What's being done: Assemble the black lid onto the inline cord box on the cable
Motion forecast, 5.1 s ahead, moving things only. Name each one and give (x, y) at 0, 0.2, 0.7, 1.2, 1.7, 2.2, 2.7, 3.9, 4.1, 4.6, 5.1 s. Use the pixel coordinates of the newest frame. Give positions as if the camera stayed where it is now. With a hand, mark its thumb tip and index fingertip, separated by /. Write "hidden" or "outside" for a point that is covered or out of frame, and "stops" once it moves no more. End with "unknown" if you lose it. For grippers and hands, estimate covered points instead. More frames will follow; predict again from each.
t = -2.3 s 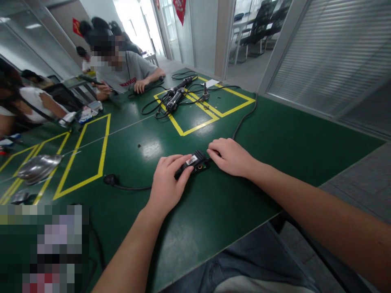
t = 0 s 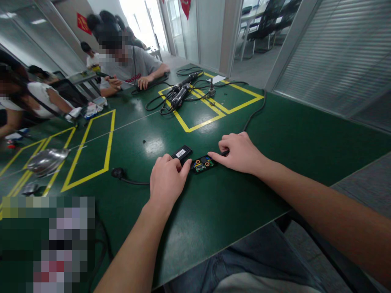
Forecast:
black plastic lid with white label: (181, 155) (181, 155) (188, 150) (201, 163) (199, 158) (186, 155) (185, 155) (202, 164) (203, 163) (203, 164) (201, 158)
left hand: (188, 160)/(180, 177) (187, 161)/(179, 169) (185, 156)/(184, 147) (200, 169)/(203, 159) (194, 164)/(191, 147) (182, 158)/(180, 168) (185, 158)/(179, 178) (200, 168)/(202, 162) (200, 169)/(203, 162) (200, 171)/(202, 162) (195, 166)/(195, 156)
right hand: (207, 154)/(226, 156) (206, 155)/(226, 156) (211, 144)/(220, 157) (206, 151)/(222, 156) (209, 149)/(222, 156) (212, 148)/(223, 157) (212, 148)/(224, 156) (210, 149)/(220, 157) (209, 152)/(221, 157) (208, 154)/(222, 157) (211, 148)/(218, 157)

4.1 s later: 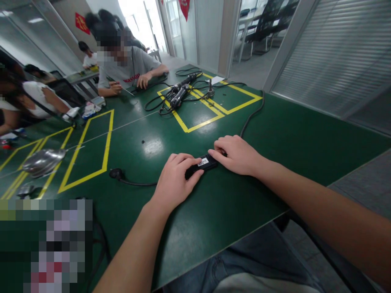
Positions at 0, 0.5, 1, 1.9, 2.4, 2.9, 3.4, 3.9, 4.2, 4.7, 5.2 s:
black plastic lid with white label: (202, 164) (202, 165) (200, 158) (182, 155) (182, 155) (182, 155) (202, 164) (201, 159) (183, 156) stops
left hand: (199, 170)/(202, 162) (199, 172)/(201, 163) (194, 166)/(195, 157) (185, 161)/(180, 178) (185, 162)/(179, 181) (180, 162)/(178, 152) (199, 172)/(204, 162) (194, 163)/(198, 155) (179, 162)/(178, 153) (183, 162)/(178, 177) (184, 163)/(178, 175)
right hand: (208, 152)/(220, 157) (207, 154)/(221, 157) (210, 149)/(217, 157) (212, 147)/(226, 158) (211, 148)/(228, 159) (211, 147)/(226, 157) (207, 151)/(222, 157) (210, 147)/(220, 157) stops

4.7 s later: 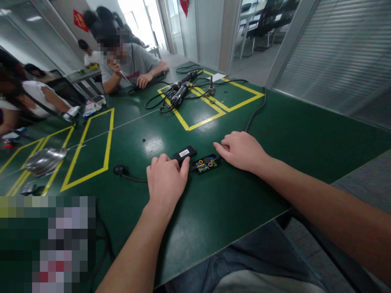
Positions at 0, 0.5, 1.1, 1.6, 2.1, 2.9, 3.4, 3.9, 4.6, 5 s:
black plastic lid with white label: (185, 154) (185, 154) (200, 156) (206, 162) (184, 154) (183, 153) (183, 153) (184, 153) (206, 162) (181, 151)
left hand: (185, 160)/(179, 176) (185, 161)/(179, 173) (198, 162)/(198, 150) (205, 170)/(206, 157) (179, 160)/(177, 150) (190, 159)/(184, 173) (191, 159)/(185, 173) (185, 159)/(181, 152) (205, 170)/(209, 158) (180, 157)/(174, 143)
right hand: (213, 145)/(228, 156) (213, 145)/(229, 156) (213, 141)/(224, 154) (208, 152)/(225, 155) (213, 142)/(226, 156) (212, 144)/(228, 156) (210, 144)/(226, 158) (210, 144)/(225, 154) (206, 150)/(224, 155) (212, 142)/(224, 155)

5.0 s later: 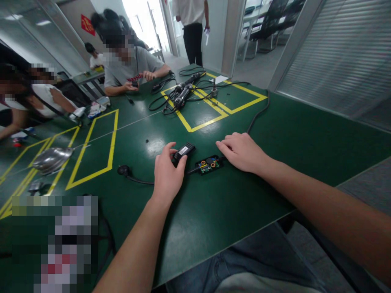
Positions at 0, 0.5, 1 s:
left hand: (182, 158)/(177, 144) (190, 165)/(187, 176) (195, 168)/(191, 179)
right hand: (215, 144)/(226, 157) (214, 147)/(230, 160) (219, 150)/(236, 160)

